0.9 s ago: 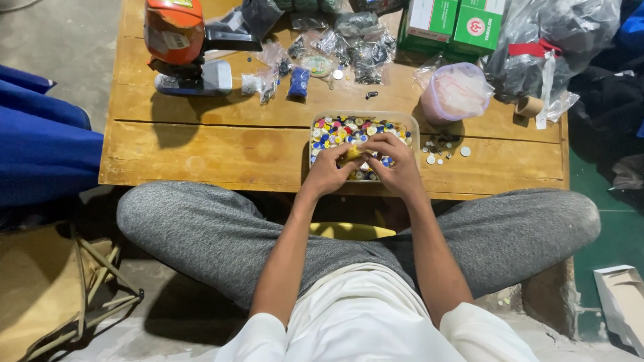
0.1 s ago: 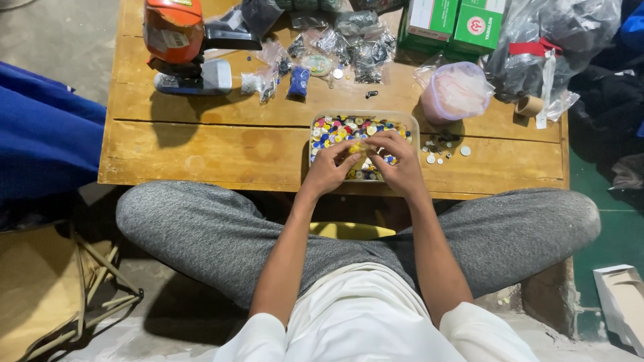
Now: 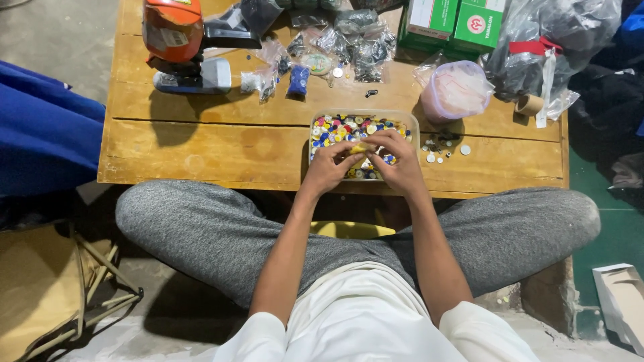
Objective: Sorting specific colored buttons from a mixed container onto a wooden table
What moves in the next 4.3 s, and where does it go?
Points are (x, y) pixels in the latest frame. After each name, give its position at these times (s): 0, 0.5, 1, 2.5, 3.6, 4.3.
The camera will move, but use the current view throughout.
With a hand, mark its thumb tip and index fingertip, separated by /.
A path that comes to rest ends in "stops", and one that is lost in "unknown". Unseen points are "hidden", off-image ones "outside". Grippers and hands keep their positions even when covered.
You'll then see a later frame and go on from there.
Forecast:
left hand: (362, 156)/(364, 148) (354, 166)/(363, 149) (363, 171)/(368, 151) (364, 165)/(367, 144) (366, 156)/(370, 144) (364, 154)/(366, 138)

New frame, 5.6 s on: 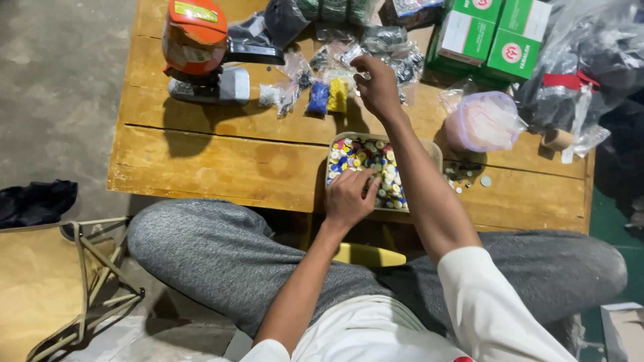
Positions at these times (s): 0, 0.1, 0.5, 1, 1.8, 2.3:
small empty clear zip bag: hidden hidden hidden (491, 104) (374, 180) (367, 179)
left hand: (378, 179)/(375, 173) (373, 178)/(370, 171) (367, 176)/(364, 171) (361, 176)/(362, 168) (371, 172)/(373, 167) (370, 183)/(367, 182)
right hand: (359, 76)/(351, 64) (360, 81)/(355, 73) (455, 107)/(457, 94) (496, 112)/(506, 106) (376, 179)/(375, 170) (381, 188)/(371, 179)

